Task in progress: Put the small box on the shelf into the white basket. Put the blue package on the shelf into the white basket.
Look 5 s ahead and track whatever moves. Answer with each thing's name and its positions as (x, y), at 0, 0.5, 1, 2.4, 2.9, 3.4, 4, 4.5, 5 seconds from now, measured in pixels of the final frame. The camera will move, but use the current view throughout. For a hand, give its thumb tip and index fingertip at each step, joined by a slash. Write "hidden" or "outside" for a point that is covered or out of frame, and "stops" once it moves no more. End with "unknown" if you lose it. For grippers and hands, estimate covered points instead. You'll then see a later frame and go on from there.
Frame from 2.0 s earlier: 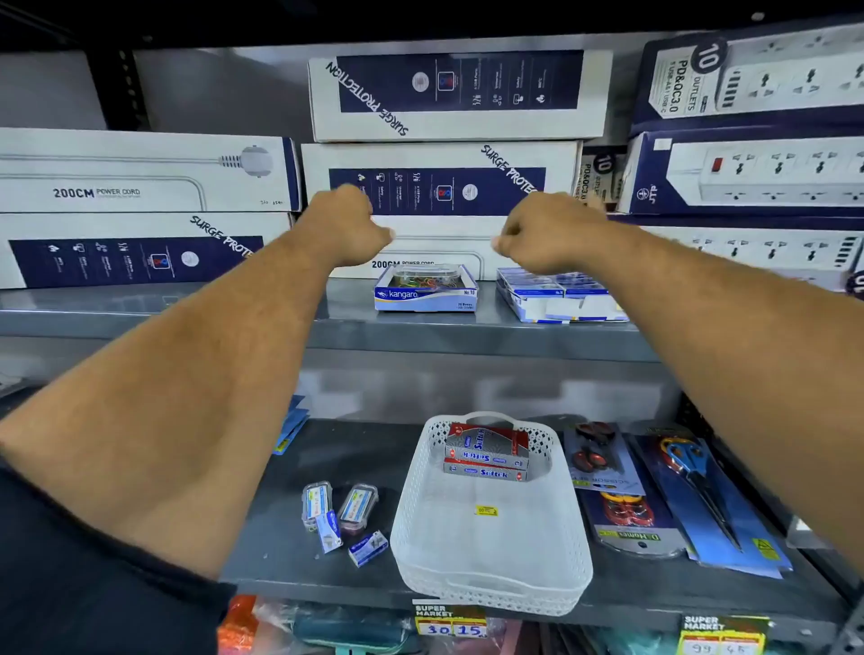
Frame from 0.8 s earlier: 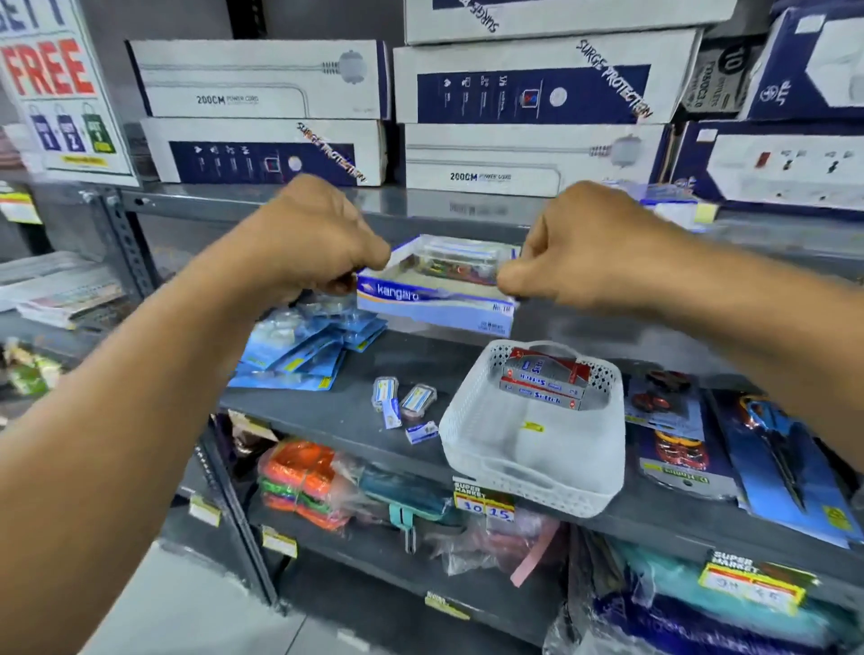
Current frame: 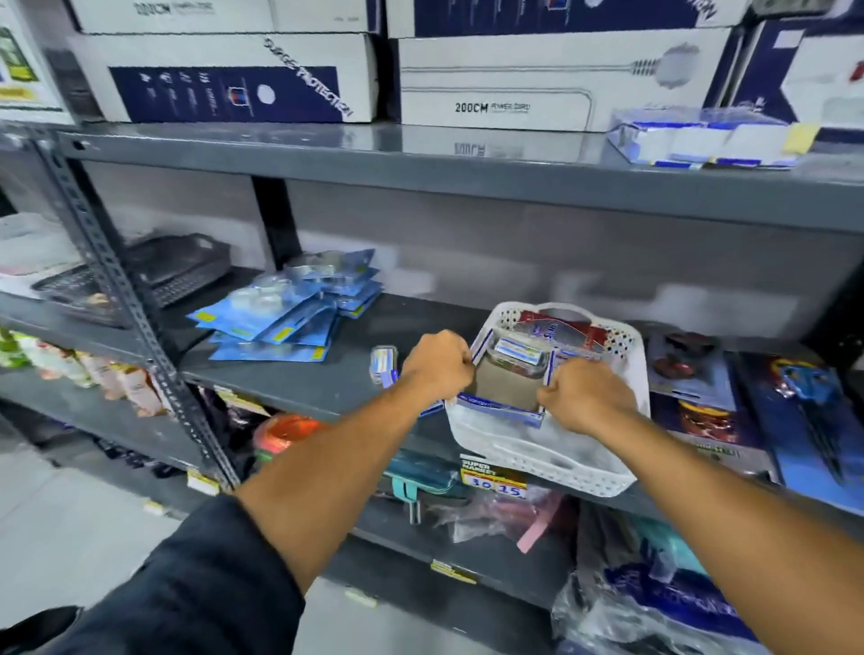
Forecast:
open Kangaro cardboard box: (509, 375) (510, 406) (501, 400) stops
blue multipack of staple boxes: (706, 138) (706, 138) (706, 138) (717, 141) (795, 204) (638, 402) (584, 415) (576, 422) (566, 415)
left hand: (459, 371)/(467, 376) (471, 385)/(472, 380) (572, 296)/(563, 304) (634, 123)/(644, 122) (666, 171)/(672, 171) (573, 388)/(579, 400) (548, 402)/(550, 405) (546, 419)/(551, 422) (470, 357)/(474, 350)
right hand: (540, 388)/(563, 403) (526, 425)/(543, 417) (598, 337)/(596, 341) (812, 129)/(820, 151) outside (732, 426)/(718, 446) (632, 436)/(636, 452) (642, 458)/(626, 445) (589, 399)/(583, 392)

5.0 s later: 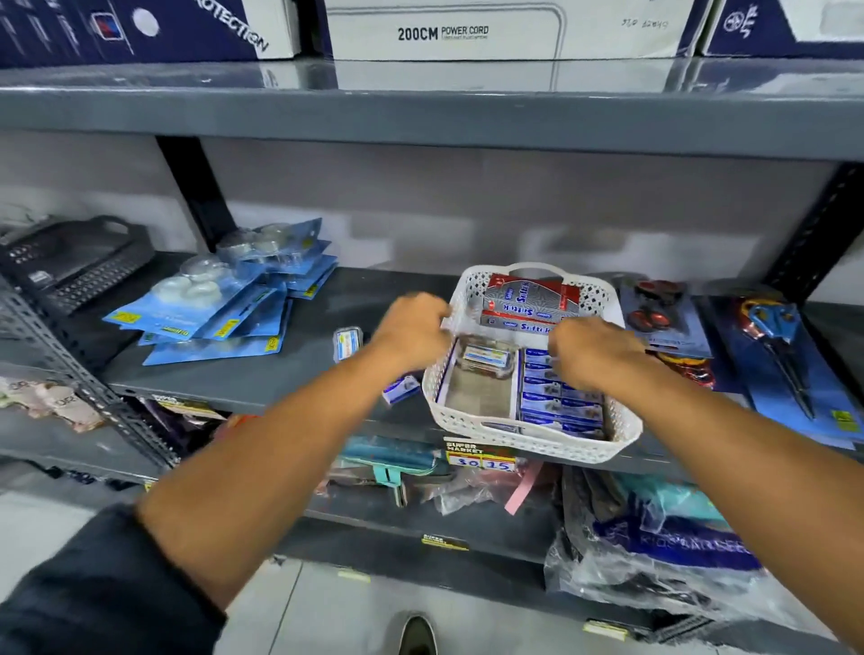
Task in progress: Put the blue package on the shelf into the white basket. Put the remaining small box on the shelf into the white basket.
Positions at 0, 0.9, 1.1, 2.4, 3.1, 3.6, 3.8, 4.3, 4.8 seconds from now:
small blue staple box: (401, 389) (401, 389) (401, 389) (401, 389) (384, 390) (486, 329) (590, 398) (587, 423) (589, 424)
left hand: (442, 334)/(446, 325) (342, 424)/(318, 401) (341, 425)/(317, 399) (352, 427)/(320, 392) (351, 437)/(319, 397) (352, 435)/(318, 397) (354, 436)/(318, 395) (354, 441)/(318, 387) (353, 442)/(319, 386)
right hand: (573, 365)/(565, 357) (336, 379)/(365, 356) (340, 373)/(363, 353) (553, 424)/(544, 418) (394, 382)/(382, 371) (481, 350)/(466, 342) (598, 408)/(572, 407) (593, 425)/(567, 423) (614, 427)/(589, 427)

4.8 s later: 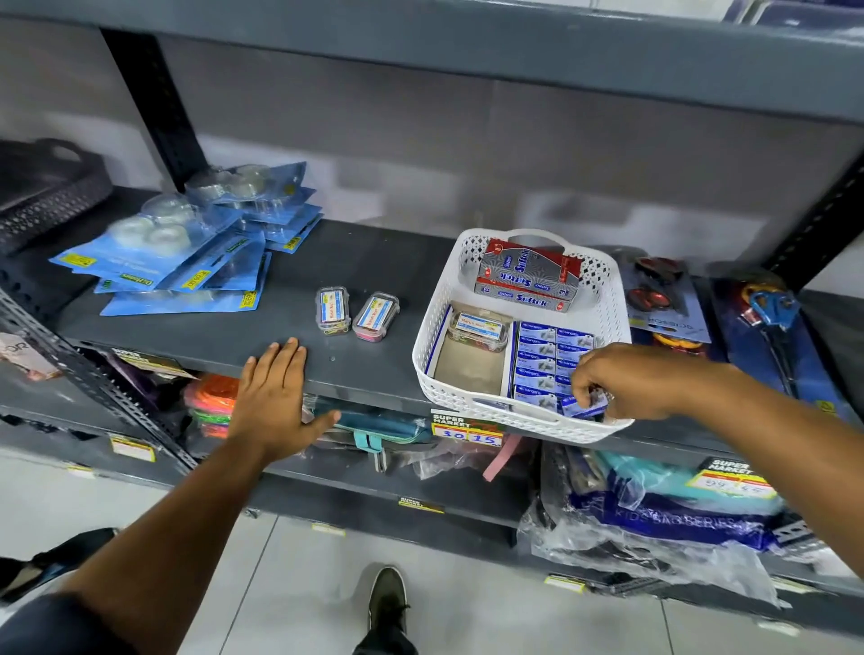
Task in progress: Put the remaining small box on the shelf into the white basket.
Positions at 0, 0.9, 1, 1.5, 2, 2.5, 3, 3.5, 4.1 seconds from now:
clear plastic case with pink contents: (375, 315) (375, 315) (375, 315) (380, 286) (476, 336) (465, 348) hidden hidden (461, 353)
clear plastic case of pins: (332, 309) (332, 309) (332, 309) (332, 309) (332, 309) (332, 309) (335, 310) (337, 286) (474, 332)
right hand: (609, 409)/(585, 409) (466, 304)/(456, 303) (413, 299)/(398, 287) (403, 299)/(387, 277) (474, 366)/(491, 332) (472, 372)/(489, 350) (326, 304)/(354, 291) (327, 297)/(352, 275) (476, 358)/(470, 323)

